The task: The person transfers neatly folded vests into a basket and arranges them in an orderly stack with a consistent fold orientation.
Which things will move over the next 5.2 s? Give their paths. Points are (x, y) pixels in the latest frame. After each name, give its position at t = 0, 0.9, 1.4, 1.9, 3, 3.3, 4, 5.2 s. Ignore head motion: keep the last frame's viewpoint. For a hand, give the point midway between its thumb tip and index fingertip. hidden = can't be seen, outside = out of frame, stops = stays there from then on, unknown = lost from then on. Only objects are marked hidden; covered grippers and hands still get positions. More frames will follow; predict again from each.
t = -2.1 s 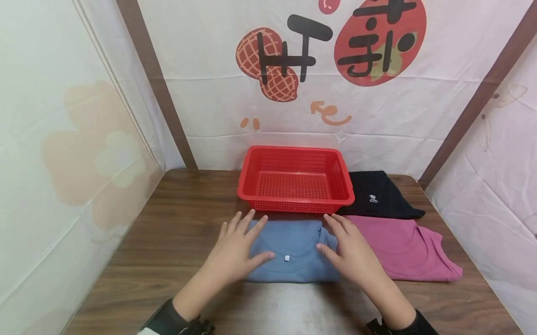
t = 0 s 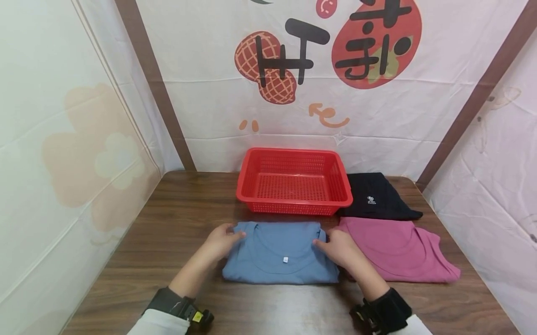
folded blue vest: (282, 252) (281, 253) (280, 254) (281, 254) (285, 250) (289, 246) (294, 228) (297, 200)
left hand: (228, 228) (229, 237) (231, 239) (231, 238) (232, 230) (233, 226) (236, 207) (242, 183)
right hand: (306, 241) (304, 247) (304, 243) (301, 244) (311, 235) (315, 230) (321, 213) (321, 189)

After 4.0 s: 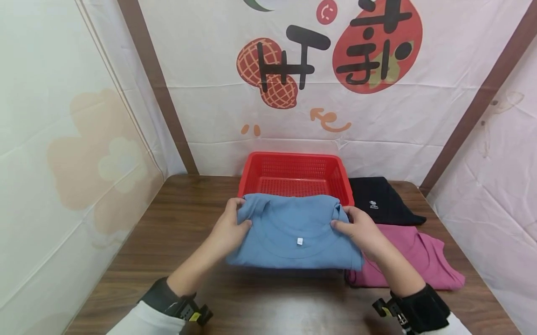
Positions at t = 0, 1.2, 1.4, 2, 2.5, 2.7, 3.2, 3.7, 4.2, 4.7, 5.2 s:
folded blue vest: (294, 232) (297, 204) (298, 201) (299, 189) (299, 183) (299, 182) (298, 180) (298, 178) (297, 180) (295, 182) (294, 186)
left hand: (237, 211) (243, 186) (244, 183) (246, 172) (248, 167) (249, 167) (249, 164) (249, 162) (250, 164) (250, 167) (252, 171)
right hand: (322, 217) (322, 193) (322, 190) (320, 180) (320, 175) (320, 174) (318, 171) (317, 170) (316, 171) (313, 173) (309, 177)

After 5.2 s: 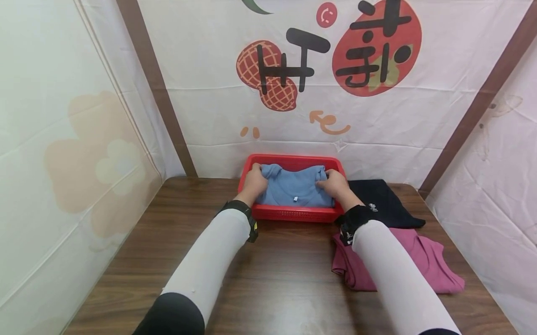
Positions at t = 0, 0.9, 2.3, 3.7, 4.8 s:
left hand: (251, 173) (255, 177) (257, 183) (265, 188) (266, 191)
right hand: (309, 179) (308, 183) (305, 186) (301, 181) (300, 190)

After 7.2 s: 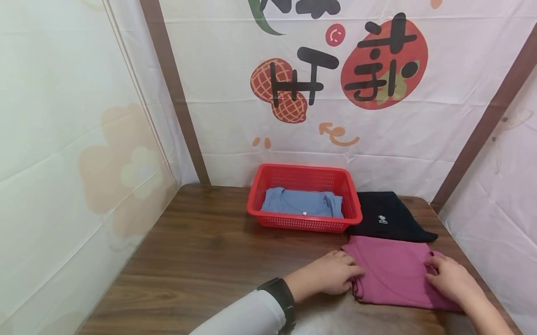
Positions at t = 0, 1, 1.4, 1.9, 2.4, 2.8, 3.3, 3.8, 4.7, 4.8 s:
folded pink vest: (399, 273) (389, 279) (377, 280) (358, 280) (338, 277) (324, 274) (310, 271) (300, 269) stops
left hand: (347, 278) (331, 284) (319, 283) (301, 279) (281, 276) (269, 274) (253, 273) (244, 272) (249, 249) (247, 246)
right hand: (414, 268) (401, 278) (392, 278) (374, 278) (356, 277) (342, 273) (326, 268) (317, 267) (337, 253) (339, 254)

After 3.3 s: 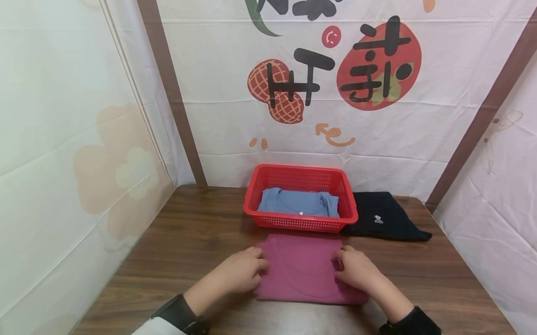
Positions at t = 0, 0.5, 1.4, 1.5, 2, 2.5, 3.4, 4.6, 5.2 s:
left hand: (250, 273) (241, 272) (246, 249) (244, 246) (244, 257) (246, 260) (250, 259) (248, 255) (249, 251)
right hand: (322, 267) (313, 266) (333, 252) (336, 253) (333, 266) (326, 270) (322, 267) (326, 261) (327, 257)

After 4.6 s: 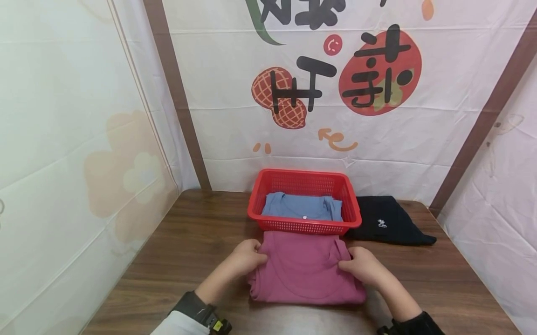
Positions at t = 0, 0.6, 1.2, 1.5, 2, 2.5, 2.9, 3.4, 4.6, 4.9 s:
folded pink vest: (305, 268) (306, 265) (307, 261) (306, 258) (308, 251) (309, 244) (309, 240) (309, 234) (309, 218) (309, 214)
left hand: (252, 258) (253, 254) (252, 249) (252, 246) (253, 238) (254, 232) (254, 228) (254, 223) (255, 205) (255, 201)
right hand: (329, 264) (331, 260) (331, 255) (331, 252) (333, 245) (334, 239) (333, 234) (333, 229) (332, 216) (331, 212)

